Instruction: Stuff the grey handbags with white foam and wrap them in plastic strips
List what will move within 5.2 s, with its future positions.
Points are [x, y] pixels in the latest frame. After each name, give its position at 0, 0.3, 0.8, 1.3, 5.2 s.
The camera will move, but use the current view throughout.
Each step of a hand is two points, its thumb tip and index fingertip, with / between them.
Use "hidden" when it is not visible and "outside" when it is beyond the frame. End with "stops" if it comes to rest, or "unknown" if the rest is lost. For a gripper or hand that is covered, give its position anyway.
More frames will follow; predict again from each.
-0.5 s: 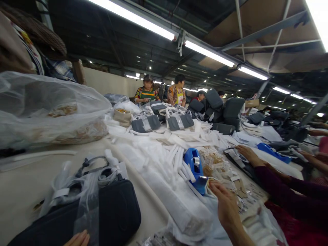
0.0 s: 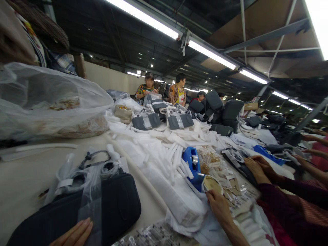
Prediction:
dark grey handbag with plastic strip: hidden [70, 222] [38, 236] [30, 237] outside
right hand: [206, 191]/[207, 198] [186, 214]/[183, 214] [97, 207]/[99, 210] [94, 200]/[94, 192] [175, 179]/[171, 185]

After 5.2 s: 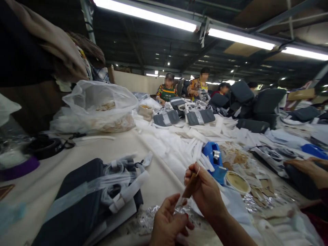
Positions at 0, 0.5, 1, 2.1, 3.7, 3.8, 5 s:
dark grey handbag with plastic strip: [87, 195] [87, 195] [87, 195] [87, 195] [87, 195] [87, 197] [81, 193]
brown paper hang tag with string: [190, 186] [179, 214] [173, 238] hidden hidden hidden hidden
left hand: [189, 212]/[181, 198] [168, 223]/[168, 223] outside [147, 230]/[146, 235] [136, 194]/[138, 192] [140, 182]/[139, 177] [141, 176]/[141, 178]
right hand: [196, 162]/[192, 167] [186, 197]/[178, 196] [183, 216]/[167, 215] outside/[163, 226] unknown

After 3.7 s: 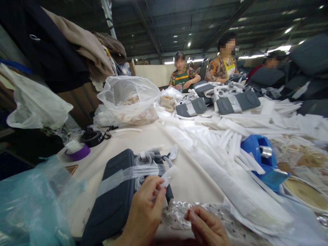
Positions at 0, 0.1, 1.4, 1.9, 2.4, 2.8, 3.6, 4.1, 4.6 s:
dark grey handbag with plastic strip: [123, 190] [123, 187] [117, 184] stops
left hand: [167, 192]/[169, 190] [170, 179]/[168, 172] [169, 170]/[169, 172] unknown

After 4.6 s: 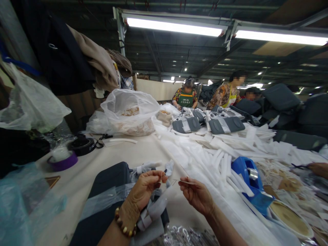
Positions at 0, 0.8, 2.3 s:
brown paper hang tag with string: [187, 182] [164, 174] [168, 164]
left hand: [162, 178]/[164, 174] [160, 174]/[158, 164] [169, 185]/[170, 175]
right hand: [187, 180]/[182, 180] [164, 171]/[165, 176] [171, 168]/[169, 176]

